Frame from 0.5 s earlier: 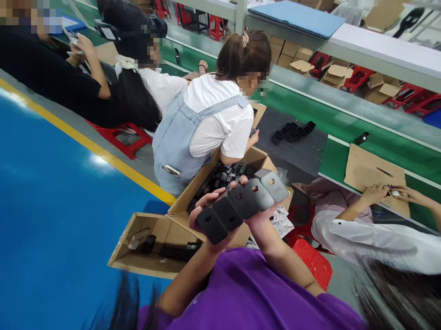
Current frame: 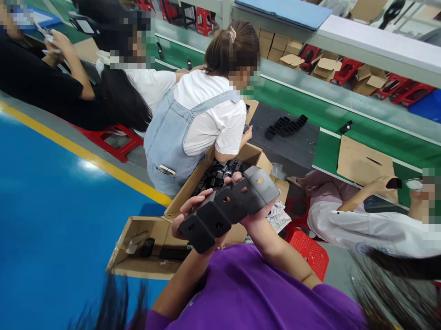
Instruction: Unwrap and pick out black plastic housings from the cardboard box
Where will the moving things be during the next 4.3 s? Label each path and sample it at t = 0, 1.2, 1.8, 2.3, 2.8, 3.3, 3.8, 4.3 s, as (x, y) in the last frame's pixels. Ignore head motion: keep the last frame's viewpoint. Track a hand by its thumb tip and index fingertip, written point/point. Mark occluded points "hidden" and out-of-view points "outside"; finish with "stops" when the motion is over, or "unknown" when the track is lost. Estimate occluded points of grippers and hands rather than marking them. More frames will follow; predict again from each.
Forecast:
bunch of black plastic housings: (224, 210) (292, 191) (300, 194) (348, 185) (360, 184) stops
dark gray plastic housing: (263, 185) (373, 174) (382, 174) outside outside outside outside outside
right hand: (280, 192)/(246, 183) (396, 188)/(322, 168) (401, 181)/(331, 167) outside/(382, 162) outside/(404, 163) outside/(410, 163) outside/(406, 165) (434, 188)/(401, 166)

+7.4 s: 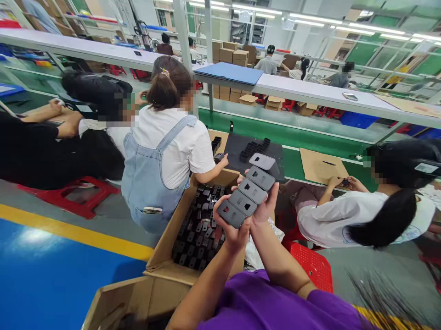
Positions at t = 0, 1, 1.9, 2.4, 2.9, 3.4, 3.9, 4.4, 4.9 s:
bunch of black plastic housings: (247, 195) (231, 192) (214, 206) (208, 206) (207, 207) (209, 217) (223, 207) (235, 208) (236, 205)
dark gray plastic housing: (264, 164) (245, 173) (217, 191) (208, 193) (207, 192) (218, 187) (249, 184) (248, 177) (271, 175)
left hand: (245, 218)/(223, 202) (236, 203)/(218, 185) (205, 210)/(217, 206) (198, 211)/(211, 204) unknown
right hand: (276, 182)/(248, 178) (242, 182)/(242, 173) (209, 209)/(214, 198) (207, 207)/(206, 199) (207, 204)/(206, 200) (223, 188)/(216, 191) (258, 189)/(250, 178) (260, 175)/(246, 174) (283, 178)/(269, 169)

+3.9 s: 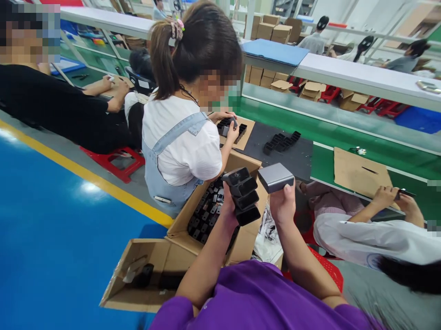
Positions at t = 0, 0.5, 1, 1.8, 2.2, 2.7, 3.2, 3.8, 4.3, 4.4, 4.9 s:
bunch of black plastic housings: (243, 195) (255, 199) (257, 197) (252, 178) (251, 176) (250, 176) (248, 176) (243, 173) (241, 173) (241, 173) (247, 177)
dark gray plastic housing: (276, 177) (275, 170) (305, 172) (315, 196) (316, 197) (311, 196) (309, 195) (293, 206) (289, 209) (287, 212) (278, 214)
left hand: (224, 179)/(250, 186) (239, 180)/(263, 181) (238, 175)/(264, 175) (231, 163)/(261, 162) (231, 161)/(261, 164) (230, 162)/(260, 163) (224, 164)/(257, 163) (211, 173)/(245, 158) (208, 173)/(241, 155) (210, 170)/(243, 156) (215, 169)/(249, 163)
right hand: (286, 184)/(277, 171) (290, 170)/(273, 166) (321, 178)/(303, 164) (298, 214)/(367, 189) (299, 214)/(370, 190) (294, 214)/(351, 186) (299, 215)/(335, 185) (312, 211)/(286, 184) (303, 212)/(285, 191) (298, 216)/(283, 196) (269, 225)/(282, 203)

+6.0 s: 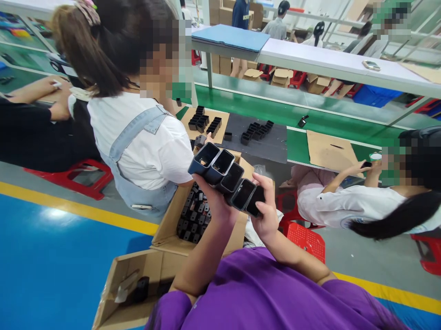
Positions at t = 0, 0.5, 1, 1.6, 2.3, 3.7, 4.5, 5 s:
bunch of black plastic housings: (224, 174) (221, 174) (223, 176) (223, 177) (228, 182) (235, 183) (233, 185) (233, 187)
dark gray plastic housing: (256, 201) (253, 202) (247, 212) (244, 217) (245, 222) (245, 218) stops
right hand: (258, 203)/(250, 179) (249, 196)/(233, 188) (261, 200)/(249, 191) (255, 203)/(248, 194) (254, 206)/(247, 200) (253, 207)/(244, 195) (250, 208)/(240, 196) (252, 205)/(238, 181)

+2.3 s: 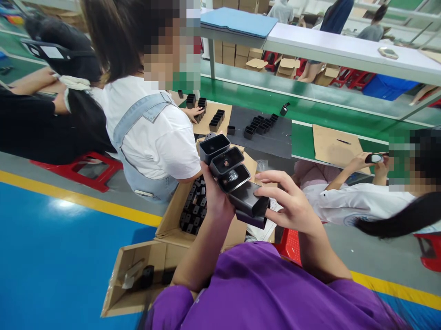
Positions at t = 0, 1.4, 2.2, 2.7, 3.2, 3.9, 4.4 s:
bunch of black plastic housings: (233, 178) (241, 179) (237, 183) (240, 184) (242, 181) (236, 182) (233, 182)
left hand: (203, 163)/(235, 158) (210, 162)/(240, 155) (212, 163)/(240, 157) (213, 166)/(235, 167) (212, 164)/(238, 164) (210, 171)/(242, 173) (211, 169)/(238, 170)
right hand: (260, 203)/(254, 197) (259, 204)/(250, 191) (256, 204)/(246, 192) (258, 201)/(245, 177) (262, 200)/(245, 182) (260, 202)/(241, 189) (256, 202)/(239, 186)

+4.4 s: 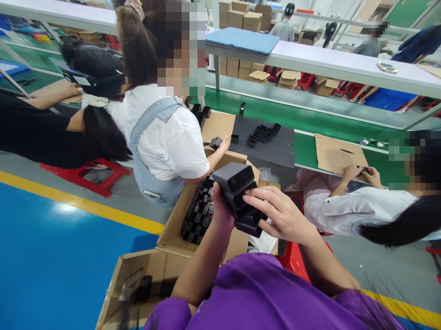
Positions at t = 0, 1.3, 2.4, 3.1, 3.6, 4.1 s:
bunch of black plastic housings: (238, 196) (236, 215) (270, 147) (247, 134) (256, 140) (256, 140)
dark gray plastic housing: (249, 229) (237, 231) hidden hidden hidden hidden
left hand: (215, 179)/(242, 180) (227, 199)/(241, 205) (236, 219)/(230, 216) (222, 168)/(232, 165) (212, 137)/(222, 133) (243, 211)/(240, 208)
right hand: (259, 213)/(243, 197) (241, 232)/(227, 198) (269, 152)/(274, 138) (243, 143)/(245, 125) unknown

